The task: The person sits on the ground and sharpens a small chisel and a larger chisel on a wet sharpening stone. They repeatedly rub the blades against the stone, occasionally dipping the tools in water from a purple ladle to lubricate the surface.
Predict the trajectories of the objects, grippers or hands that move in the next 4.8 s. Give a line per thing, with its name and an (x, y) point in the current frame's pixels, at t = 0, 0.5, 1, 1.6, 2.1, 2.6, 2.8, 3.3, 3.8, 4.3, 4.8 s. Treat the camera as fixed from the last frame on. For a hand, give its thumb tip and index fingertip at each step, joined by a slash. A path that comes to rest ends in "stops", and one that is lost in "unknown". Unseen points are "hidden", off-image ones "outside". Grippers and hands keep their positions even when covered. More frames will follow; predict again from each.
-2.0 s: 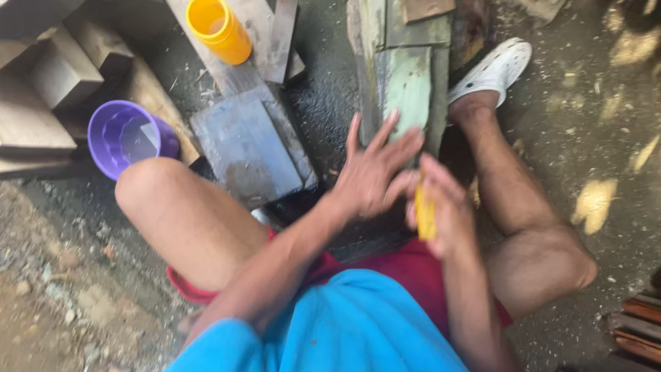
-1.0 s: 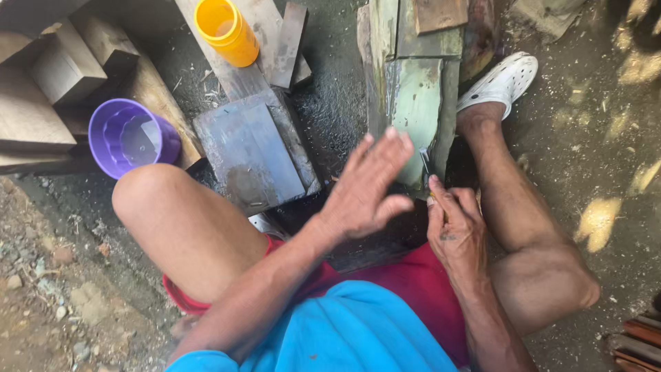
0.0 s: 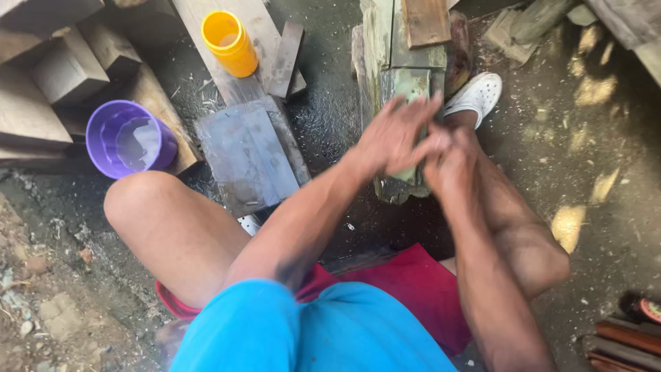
small yellow-handled chisel: (414, 223) (404, 258) (351, 259) (288, 259) (197, 233) (9, 160) (106, 161) (127, 151) (73, 157) outside outside
left hand: (451, 147)/(441, 95) (382, 198)/(385, 192) (301, 241)/(295, 233) (258, 221)/(261, 166) (180, 207)/(179, 179) (48, 91)/(92, 94) (149, 127)/(156, 137) (139, 130)/(151, 121) (122, 140)/(130, 130) outside outside
right hand: (437, 146)/(434, 130) (434, 252)/(413, 221) (367, 248)/(361, 231) (370, 253)/(345, 259) (305, 227)/(295, 214) (130, 141)/(124, 120) (175, 152)/(175, 138) (189, 137)/(194, 132) (132, 143)/(134, 134) (271, 146)/(270, 135) (333, 176)/(332, 165)

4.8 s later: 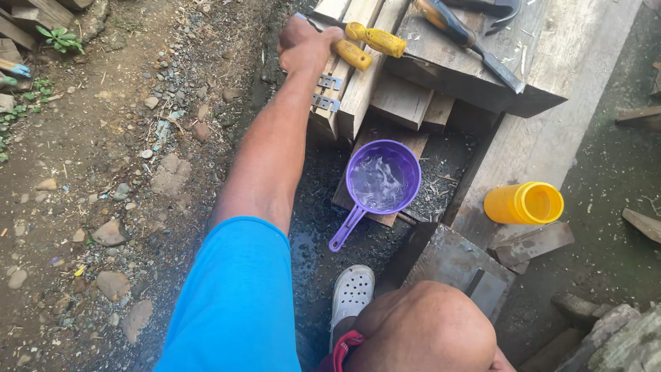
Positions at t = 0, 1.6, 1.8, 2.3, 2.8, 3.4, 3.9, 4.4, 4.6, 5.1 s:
small yellow-handled chisel: (344, 49) (418, 65) stops
large dark-handled chisel: (470, 43) outside outside outside outside outside outside outside outside outside
left hand: (341, 34)/(310, 33) (605, 165)/(655, 130) outside outside outside outside (655, 335)/(633, 325) (475, 353)/(478, 319) (468, 351)/(471, 313) (477, 359)/(492, 336)
right hand: (473, 337)/(474, 321) (604, 313)/(636, 293) (589, 367)/(627, 349) outside outside outside outside outside outside/(500, 365) outside/(495, 365)

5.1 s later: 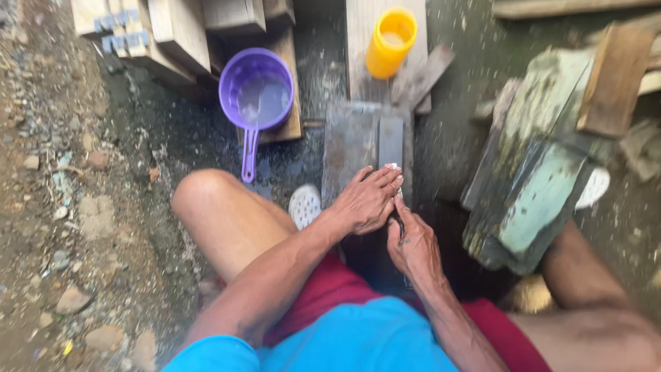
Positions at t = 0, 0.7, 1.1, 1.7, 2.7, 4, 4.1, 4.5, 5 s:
large dark-handled chisel: (399, 207) (399, 185) (391, 197) (393, 229) (478, 211) (406, 202) (408, 229) (415, 234) (407, 203)
gray rectangular sharpening stone: (390, 153) (390, 153) (390, 153) (390, 153) (395, 163) (405, 146) stops
left hand: (392, 198)/(398, 175) (406, 166)/(397, 142) (395, 180)/(386, 153) (393, 213)/(384, 178) (408, 171)/(380, 157) (388, 185)/(400, 157) (388, 202)/(401, 174) (389, 195)/(407, 172) (384, 184)/(398, 157)
right hand: (393, 217)/(398, 191) (405, 210)/(406, 186) (395, 211)/(398, 188) (398, 244)/(398, 216) (477, 243)/(481, 209) (412, 217)/(412, 193) (412, 235)/(411, 210) (420, 237)/(420, 211) (410, 219)/(410, 196)

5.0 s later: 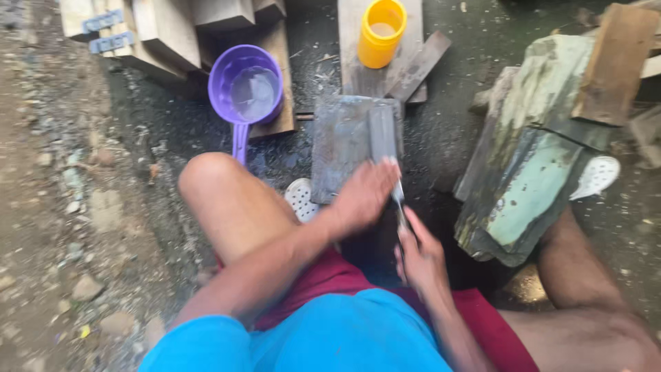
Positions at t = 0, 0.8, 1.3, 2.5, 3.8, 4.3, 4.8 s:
large dark-handled chisel: (401, 215) (391, 211) (392, 174) (413, 185) (418, 227) (407, 227) (408, 208)
left hand: (379, 194)/(394, 168) (371, 215)/(385, 182) (380, 180)/(393, 146) (389, 188)/(413, 158) (417, 179)/(419, 161) (402, 180)/(406, 164) (300, 71)/(298, 61)
right hand: (402, 231)/(404, 208) (391, 229)/(393, 205) (395, 196)/(398, 174) (414, 210)/(417, 188) (411, 242)/(434, 227) (396, 249)/(420, 233) (397, 237)/(417, 211)

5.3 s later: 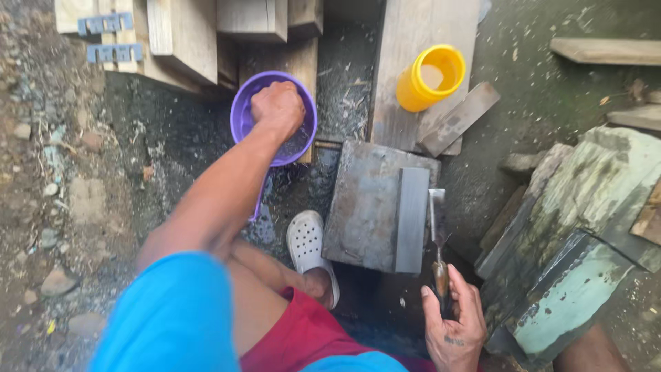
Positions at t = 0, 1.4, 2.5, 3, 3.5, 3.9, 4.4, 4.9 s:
large dark-handled chisel: (439, 258) (486, 364) (464, 320) (458, 271) (441, 243) (448, 226) (443, 257) (452, 214)
left hand: (298, 94)/(292, 98) outside/(508, 371) (471, 287)/(482, 278) (403, 236)/(394, 204) (442, 253)/(430, 201) (444, 260)/(430, 206) (449, 272)/(436, 209) (458, 233)/(443, 176)
right hand: (426, 288)/(451, 264) (444, 327)/(474, 329) (429, 331)/(450, 320) (453, 292)/(460, 273) (447, 266)/(448, 247) (449, 266)/(444, 250) (452, 268)/(451, 247) (457, 234)/(456, 223)

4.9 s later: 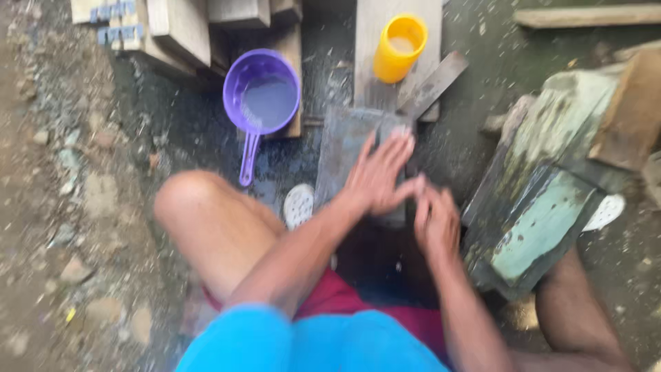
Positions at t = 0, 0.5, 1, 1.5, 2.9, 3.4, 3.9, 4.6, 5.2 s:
large dark-handled chisel: (418, 178) (418, 170) (406, 229) (401, 204) (443, 276) (434, 276) (415, 236) (412, 202) (404, 246)
left hand: (422, 191)/(406, 144) (419, 185)/(403, 144) (414, 222)/(398, 178) (406, 206)/(392, 164) (455, 236)/(460, 223) (450, 246)/(453, 239) (417, 188)/(416, 170) (401, 194)/(418, 162) (393, 227)/(412, 188)
right hand: (425, 196)/(424, 187) (418, 200)/(417, 188) (414, 236)/(412, 222) (413, 215)/(409, 204) (459, 299)/(432, 273) (449, 297)/(432, 276) (414, 272)/(425, 232) (407, 216)/(412, 190) (407, 247)/(408, 222)

